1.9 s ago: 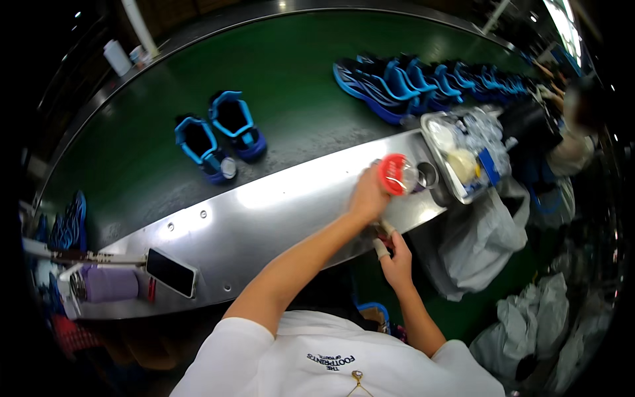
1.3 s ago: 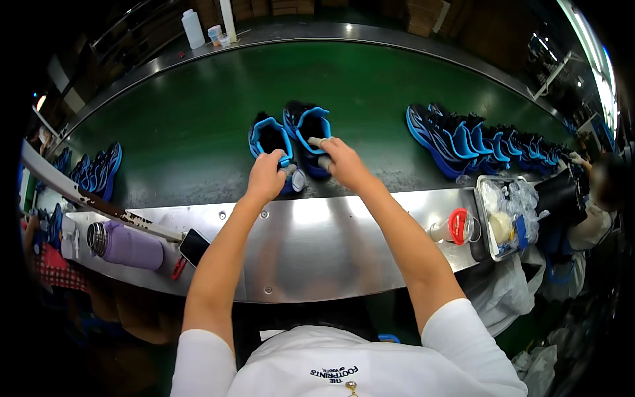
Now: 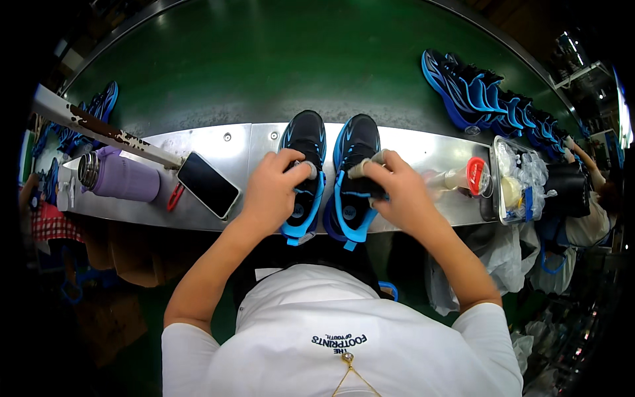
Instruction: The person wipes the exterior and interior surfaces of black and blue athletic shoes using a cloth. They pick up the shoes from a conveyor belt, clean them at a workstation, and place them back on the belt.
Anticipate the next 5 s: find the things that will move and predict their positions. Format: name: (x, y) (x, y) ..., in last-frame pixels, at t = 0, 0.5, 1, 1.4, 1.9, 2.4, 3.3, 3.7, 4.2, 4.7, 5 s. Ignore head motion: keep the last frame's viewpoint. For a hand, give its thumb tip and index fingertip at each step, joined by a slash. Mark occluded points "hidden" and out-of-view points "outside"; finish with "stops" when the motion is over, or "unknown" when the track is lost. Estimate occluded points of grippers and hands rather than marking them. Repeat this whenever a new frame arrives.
black and blue athletic shoe: (303, 174) (306, 177) (309, 177) (308, 181) (316, 176) (316, 176) (311, 184) stops
left hand: (293, 187)/(308, 170) (308, 185)/(316, 173) (298, 191)/(310, 178) (302, 186)/(309, 166) (321, 191)/(320, 171) (358, 220)/(366, 207) (309, 186)/(316, 169) (294, 187)/(313, 161) (302, 193)/(307, 173) (299, 190)/(307, 166) (301, 190)/(308, 166)
right hand: (371, 198)/(358, 171) (353, 198)/(341, 182) (353, 196)/(345, 187) (358, 189)/(348, 172) (361, 183)/(357, 159) (360, 283)/(329, 270) (357, 189)/(352, 170) (355, 197)/(359, 181) (354, 197)/(343, 177) (357, 191)/(338, 169) (354, 191)/(340, 165)

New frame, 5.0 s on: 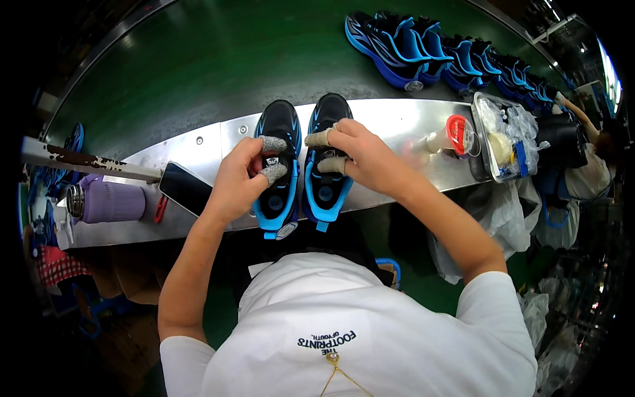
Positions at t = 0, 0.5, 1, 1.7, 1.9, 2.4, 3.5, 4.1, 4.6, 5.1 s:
left hand: (274, 174)/(277, 149) (296, 183)/(302, 167) (328, 182)/(333, 181) (328, 182)/(338, 177) (328, 180)/(340, 174) (329, 184)/(341, 174) (284, 173)/(281, 148) (275, 181)/(277, 146) (278, 187)/(280, 148) (278, 184)/(281, 148)
right hand: (327, 166)/(307, 141) (331, 167)/(305, 145) (316, 117)/(309, 103) (335, 166)/(316, 128) (331, 165)/(307, 133) (329, 165)/(307, 134) (298, 108)/(296, 80) (256, 122)/(257, 103) stops

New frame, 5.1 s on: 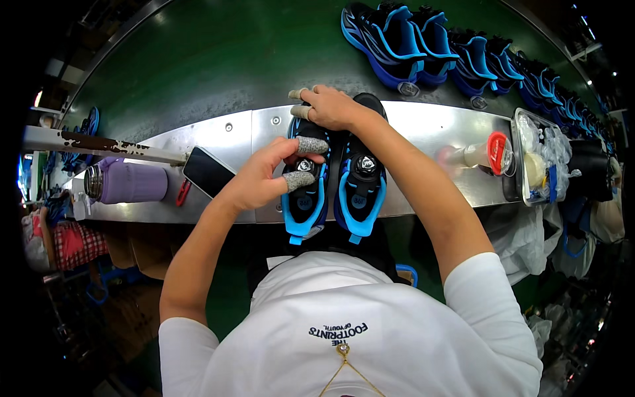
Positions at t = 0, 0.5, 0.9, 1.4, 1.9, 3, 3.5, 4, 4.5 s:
black and blue athletic shoe: (306, 173) (307, 173) (306, 169) (301, 173) (296, 162) (181, 65) stops
black and blue athletic shoe: (382, 48) (382, 48) (382, 48) (382, 48) (382, 48) (336, 82) (299, 149) (308, 152) (313, 151)
black and blue athletic shoe: (430, 47) (430, 47) (430, 47) (430, 47) (430, 47) (394, 92) (366, 150) stops
left hand: (311, 184)/(318, 146) (313, 181)/(321, 150) (290, 200)/(301, 191) (290, 200)/(302, 192) (339, 225)/(344, 204) (340, 117)/(332, 105) (291, 189)/(270, 155) (304, 157)/(320, 138) (307, 172)/(319, 166)
right hand: (291, 113)/(293, 96) (297, 109)/(294, 94) (319, 176)/(289, 144) (310, 174)/(280, 144) (305, 170)/(294, 138) (396, 126)/(383, 98) (399, 183)/(394, 136) (383, 150)/(369, 118) (365, 180)/(354, 155)

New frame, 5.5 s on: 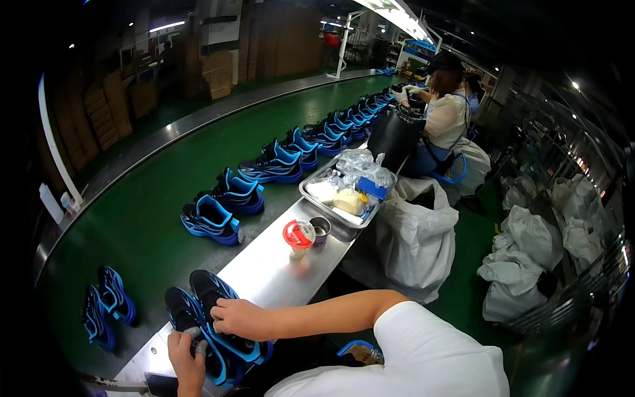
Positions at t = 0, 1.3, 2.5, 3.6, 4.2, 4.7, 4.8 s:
black and blue athletic shoe: (196, 335) (203, 330) (200, 332) (200, 319) stops
black and blue athletic shoe: (230, 316) (237, 311) (233, 311) (238, 307) stops
left hand: (201, 349)/(193, 336) (199, 342)/(190, 326) (208, 338)/(195, 321) (242, 326)/(246, 317) stops
right hand: (229, 332)/(224, 328) (233, 329)/(212, 322) (236, 321)/(214, 307) (239, 314)/(216, 299) (244, 311)/(215, 302) stops

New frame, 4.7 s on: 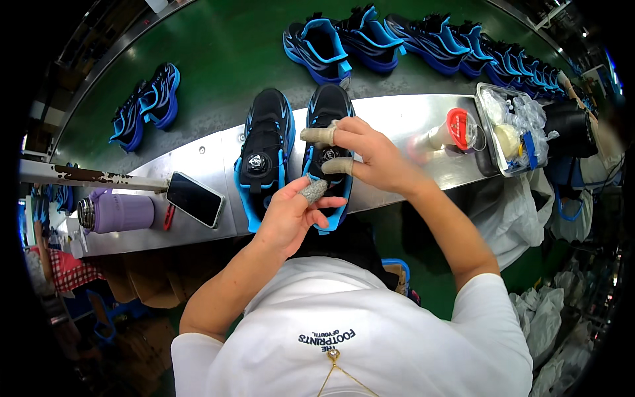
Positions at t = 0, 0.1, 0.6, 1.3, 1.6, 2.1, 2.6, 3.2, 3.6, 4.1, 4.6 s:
black and blue athletic shoe: (264, 159) (264, 159) (264, 159) (264, 159) (268, 162) (264, 165) (262, 166) (260, 166) (256, 162) (209, 182) (167, 102)
black and blue athletic shoe: (327, 156) (330, 156) (330, 155) (332, 157) (332, 157) (332, 157) (332, 157) (332, 157) (332, 157) (268, 179) (202, 71)
left hand: (317, 186)/(330, 178) (317, 187)/(330, 179) (316, 183)/(330, 177) (298, 183)/(296, 167) (270, 177)/(272, 152) (272, 173)/(266, 140) (272, 174)/(265, 141) (266, 179)/(267, 146) (289, 238)/(288, 200) (245, 223)/(244, 195) (236, 61)/(233, 48)
right hand: (330, 169)/(310, 138) (333, 172)/(306, 144) (333, 169)/(313, 139) (375, 142)/(376, 115) (376, 150)/(368, 131) (375, 155)/(364, 136) (373, 157)/(362, 141) (373, 157)/(360, 141) (370, 161)/(365, 145) (361, 169)/(351, 165) (358, 82)/(353, 63)

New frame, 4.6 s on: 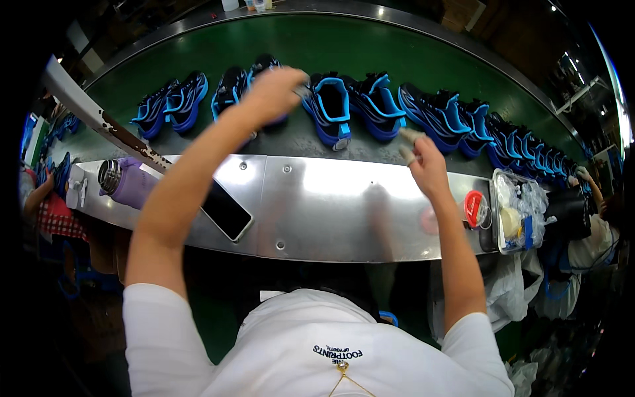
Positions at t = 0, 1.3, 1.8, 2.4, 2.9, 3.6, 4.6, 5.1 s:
black and blue athletic shoe: (326, 110) (315, 227) (314, 222) (323, 220) (335, 219) (328, 217) (335, 220) (337, 220)
black and blue athletic shoe: (376, 106) (360, 219) (356, 220) (365, 218) (366, 219) (364, 219) (375, 223) (378, 224)
left hand: (302, 98)/(302, 85) (312, 217)/(324, 205) (297, 226)/(310, 217) (300, 227)/(313, 215) (323, 226)/(327, 210) (325, 221)/(326, 213) (336, 225)/(345, 212) (324, 231)/(341, 216)
right hand: (400, 151)/(400, 133) (379, 210)/(372, 183) (356, 224)/(349, 212) (357, 227)/(351, 210) (346, 228)/(348, 201) (359, 227)/(360, 211) (377, 228)/(371, 210) (381, 231)/(373, 212)

